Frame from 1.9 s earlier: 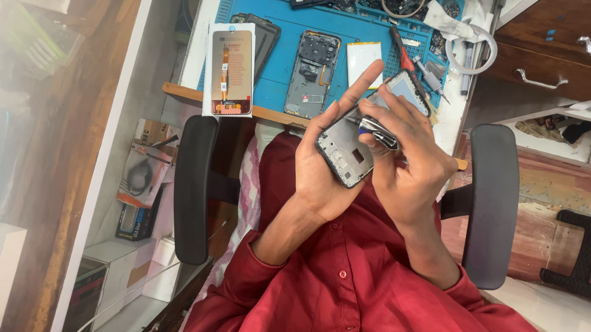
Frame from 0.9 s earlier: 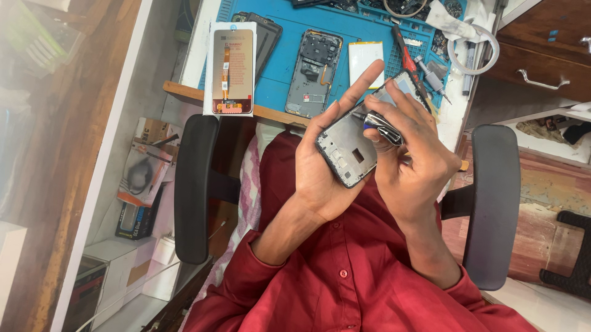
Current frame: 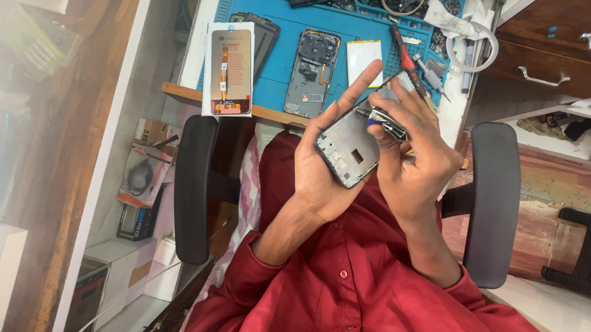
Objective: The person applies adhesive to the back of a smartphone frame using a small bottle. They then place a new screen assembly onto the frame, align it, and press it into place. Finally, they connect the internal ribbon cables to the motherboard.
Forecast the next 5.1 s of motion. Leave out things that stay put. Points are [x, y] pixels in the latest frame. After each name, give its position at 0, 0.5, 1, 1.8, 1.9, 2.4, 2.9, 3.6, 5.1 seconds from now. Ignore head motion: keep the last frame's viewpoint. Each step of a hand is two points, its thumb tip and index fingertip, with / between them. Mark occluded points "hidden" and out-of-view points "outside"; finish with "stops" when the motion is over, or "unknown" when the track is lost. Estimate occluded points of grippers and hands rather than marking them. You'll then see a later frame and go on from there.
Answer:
black adhesive tube: [387, 124] [385, 127] [391, 123] [394, 121] [395, 121] [396, 121] [396, 121] [399, 119] [401, 121]
right hand: [366, 118]/[380, 97] [365, 124]/[380, 103] [369, 122]/[385, 101] [371, 118]/[387, 94] [373, 120]/[388, 99] [375, 120]/[392, 96] [376, 118]/[391, 97] [378, 117]/[394, 95] [379, 118]/[395, 94]

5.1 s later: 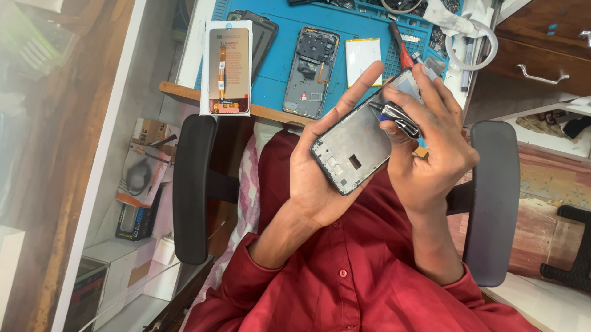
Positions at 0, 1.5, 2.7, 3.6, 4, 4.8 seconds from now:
gray smartphone frame with black rim: [368, 133] [355, 148] stops
black adhesive tube: [399, 120] [404, 126] [395, 132] [404, 126] [408, 126] [410, 124]
left hand: [332, 109]/[370, 77] [316, 114]/[367, 89] [320, 112]/[367, 87] stops

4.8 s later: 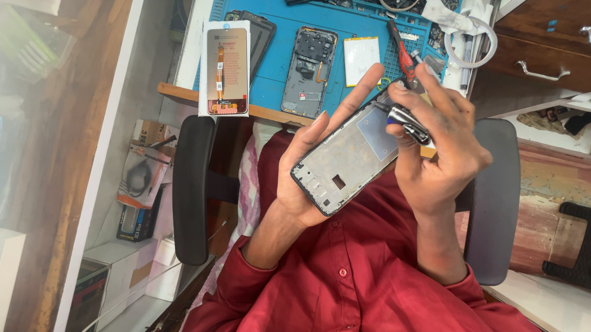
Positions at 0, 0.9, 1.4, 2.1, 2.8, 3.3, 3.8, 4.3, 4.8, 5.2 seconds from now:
black adhesive tube: [408, 124] [413, 125] [408, 130] [415, 124] [428, 118] [423, 120] [423, 119] [427, 116] [428, 116] [425, 121]
right hand: [381, 120]/[401, 91] [386, 117]/[408, 90] [381, 123]/[400, 95] [391, 115]/[409, 89] [403, 111]/[423, 84] [397, 113]/[418, 88] [399, 113]/[420, 85] [400, 115]/[421, 87] [403, 112]/[422, 86] [400, 116]/[418, 88]

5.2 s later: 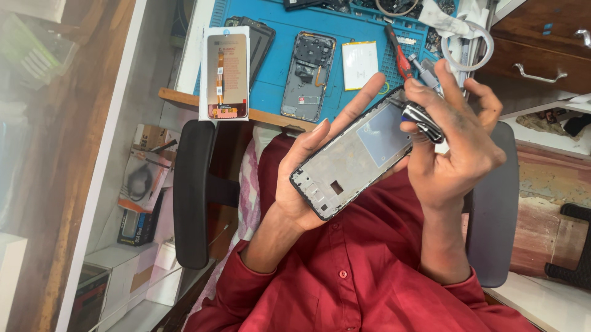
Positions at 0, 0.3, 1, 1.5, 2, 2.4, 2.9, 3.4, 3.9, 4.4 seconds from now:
black adhesive tube: [422, 122] [429, 116] [433, 114] [432, 115] [439, 114] [437, 114] [439, 118] [439, 118] [437, 119] [435, 124]
left hand: [321, 120]/[376, 87] [322, 120]/[377, 87] [322, 120]/[376, 88] [322, 120]/[377, 88] [325, 129]/[380, 86] [327, 130]/[380, 83] [328, 133]/[378, 85] [333, 135]/[380, 86] [334, 139]/[381, 87] [328, 137]/[373, 82]
right hand: [397, 117]/[415, 89] [403, 108]/[425, 78] [410, 109]/[434, 81] [408, 109]/[430, 82] [420, 106]/[440, 77] [415, 106]/[437, 79] [419, 107]/[438, 81] [419, 108]/[438, 81] [417, 108]/[435, 86] [413, 115]/[432, 92]

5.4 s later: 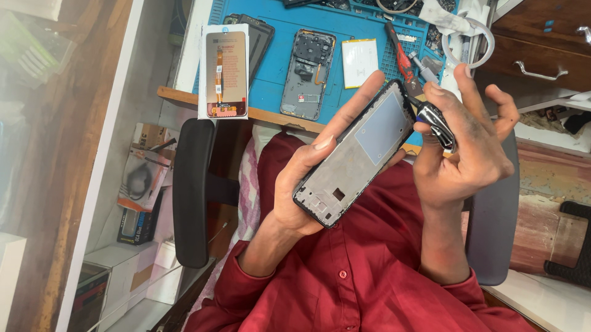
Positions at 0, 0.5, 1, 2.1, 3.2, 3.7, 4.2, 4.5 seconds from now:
gray smartphone frame with black rim: [355, 153] [354, 152] [357, 155] [349, 141] [299, 120] [324, 132] [325, 132] [306, 130]
black adhesive tube: [436, 125] [439, 128] [437, 123] [460, 119] [344, 147] [330, 186] [357, 180] [359, 164]
small black adhesive cap: hidden hidden hidden [395, 115] [392, 113] [417, 117] [469, 125] [407, 162]
left hand: [325, 136]/[373, 81] [324, 137]/[370, 84] [327, 139]/[375, 84] [360, 180]/[345, 95] [356, 159]/[348, 125] [315, 199]/[350, 157] [366, 197]/[367, 156] [377, 175]/[365, 131]
right hand: [413, 112]/[433, 90] [418, 118]/[437, 96] [413, 105]/[436, 86] [447, 137]/[471, 112] [384, 115]/[410, 100] [417, 96]/[428, 91] [453, 137]/[466, 114] [398, 166]/[408, 146]

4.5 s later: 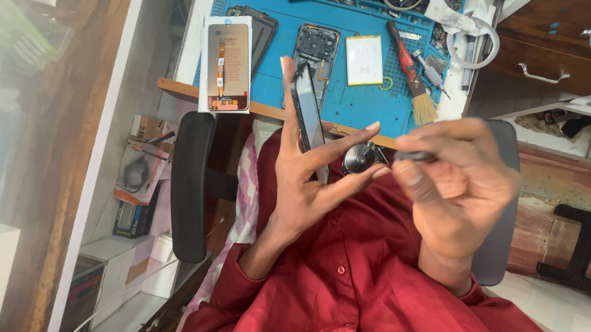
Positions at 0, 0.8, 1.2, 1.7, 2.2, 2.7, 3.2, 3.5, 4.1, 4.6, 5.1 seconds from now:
gray smartphone frame with black rim: [310, 123] [299, 117] [298, 119] [296, 118] [301, 121] [310, 120] [304, 133] [318, 143] [205, 130] [221, 126] [271, 130]
black adhesive tube: [363, 159] [348, 160] [348, 159] [346, 158] [347, 152] [356, 152] [356, 124] [376, 109] [371, 113] stops
small black adhesive cap: [414, 156] [386, 149] [382, 152] [377, 155] [370, 149] [367, 146] [372, 96] [374, 79] stops
new screen assembly with orange ribbon cable: [228, 67] [228, 67] [228, 67] [228, 67] [228, 67] [228, 67] [228, 67] [228, 67] [228, 67] [253, 60] [446, 30]
left hand: [380, 170]/[370, 125] [370, 163]/[358, 130] [368, 166]/[357, 132] [367, 164]/[356, 133] [365, 158]/[356, 126] [368, 161]/[362, 128] [353, 147]/[335, 93] [347, 138]/[302, 78] [190, 125]/[90, 87] [197, 112]/[136, 76] [211, 110]/[214, 61]
right hand: [403, 161]/[414, 141] [388, 158]/[393, 132] [383, 158]/[389, 132] [380, 156]/[385, 135] [374, 147]/[379, 129] [362, 154]/[379, 127] [377, 130]/[373, 99] [389, 100]/[397, 96] [234, 85]/[254, 51] [264, 71]/[270, 63] [477, 61]/[435, 41]

